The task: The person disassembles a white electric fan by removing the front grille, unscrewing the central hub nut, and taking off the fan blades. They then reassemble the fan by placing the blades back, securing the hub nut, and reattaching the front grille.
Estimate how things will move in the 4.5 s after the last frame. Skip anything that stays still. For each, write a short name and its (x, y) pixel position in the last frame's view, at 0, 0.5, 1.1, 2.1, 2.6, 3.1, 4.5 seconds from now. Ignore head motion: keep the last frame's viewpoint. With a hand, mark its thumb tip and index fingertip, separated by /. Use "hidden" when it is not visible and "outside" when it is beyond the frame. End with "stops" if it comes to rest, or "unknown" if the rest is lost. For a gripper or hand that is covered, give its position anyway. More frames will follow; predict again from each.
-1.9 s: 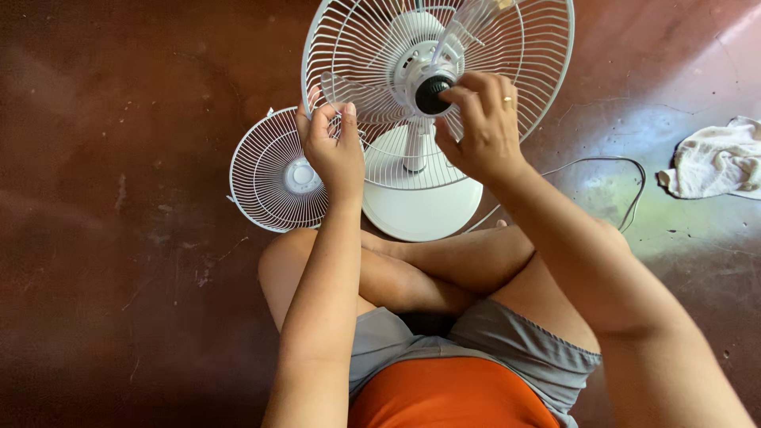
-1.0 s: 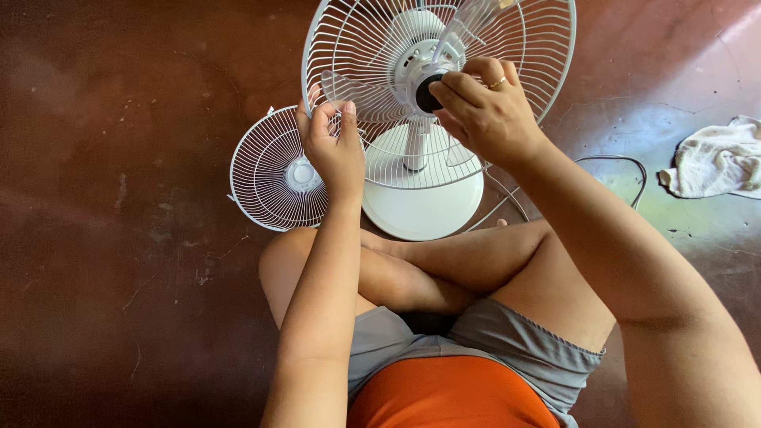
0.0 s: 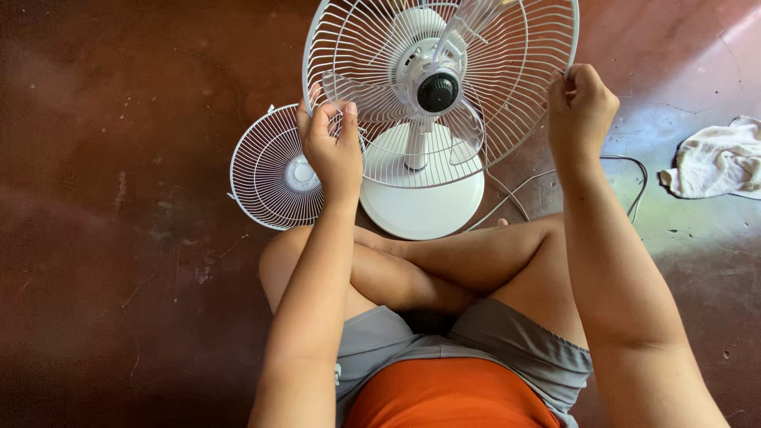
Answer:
white wire front fan grille with logo disc: (302, 174) (302, 174) (302, 173) (269, 170) (200, 184) (38, 101) (450, 202)
left hand: (353, 107)/(348, 109) (267, 163)/(263, 161) (292, 237)/(292, 224) (238, 179)/(236, 183) (90, 201)/(97, 200) outside (322, 90)/(324, 124)
right hand: (559, 76)/(562, 85) (558, 76)/(561, 85) (556, 73)/(559, 81) (554, 71)/(559, 85) (553, 70)/(560, 81) (580, 72)/(589, 61) (621, 112)/(598, 132)

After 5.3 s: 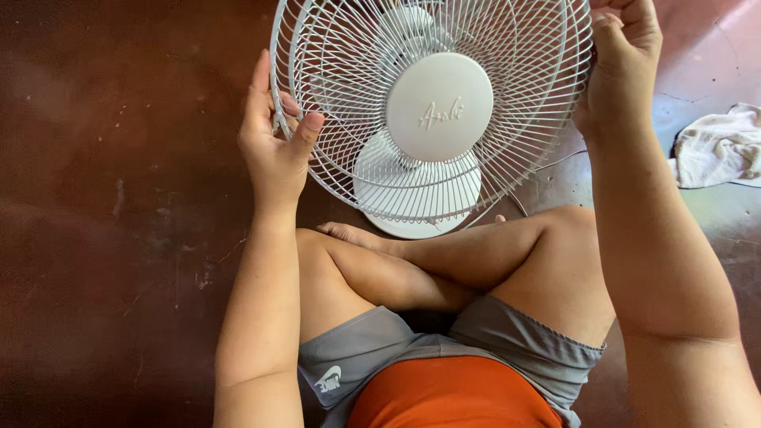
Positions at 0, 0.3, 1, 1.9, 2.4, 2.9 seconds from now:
white wire front fan grille with logo disc: (439, 107) (439, 109) (435, 124) (433, 115) (438, 118) (434, 111)
left hand: (321, 122)/(269, 63) (326, 122)/(273, 63) (337, 132)/(280, 75) (348, 126)/(288, 76) (354, 128)/(289, 76) (350, 131)/(282, 85)
right hand: (594, 16)/(597, 4) (586, 16)/(587, 11) (573, 39)/(577, 46) (569, 61)/(563, 41) (563, 62)/(553, 41) (564, 56)/(558, 38)

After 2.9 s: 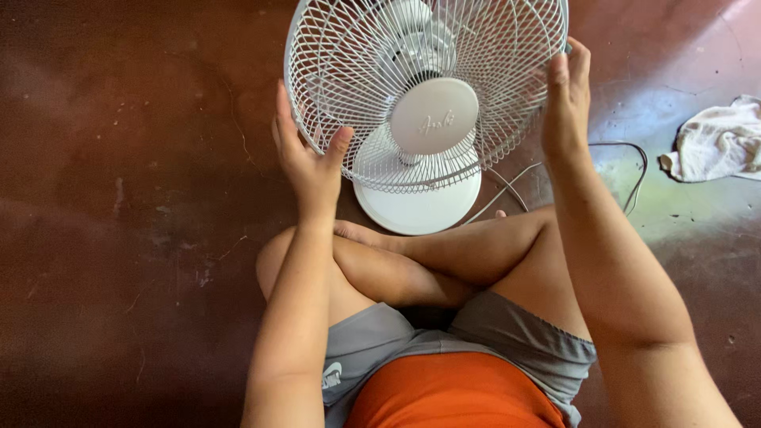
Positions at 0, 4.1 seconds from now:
left hand: (349, 135)/(281, 89) (327, 141)/(289, 113)
right hand: (562, 59)/(556, 41) (522, 23)/outside

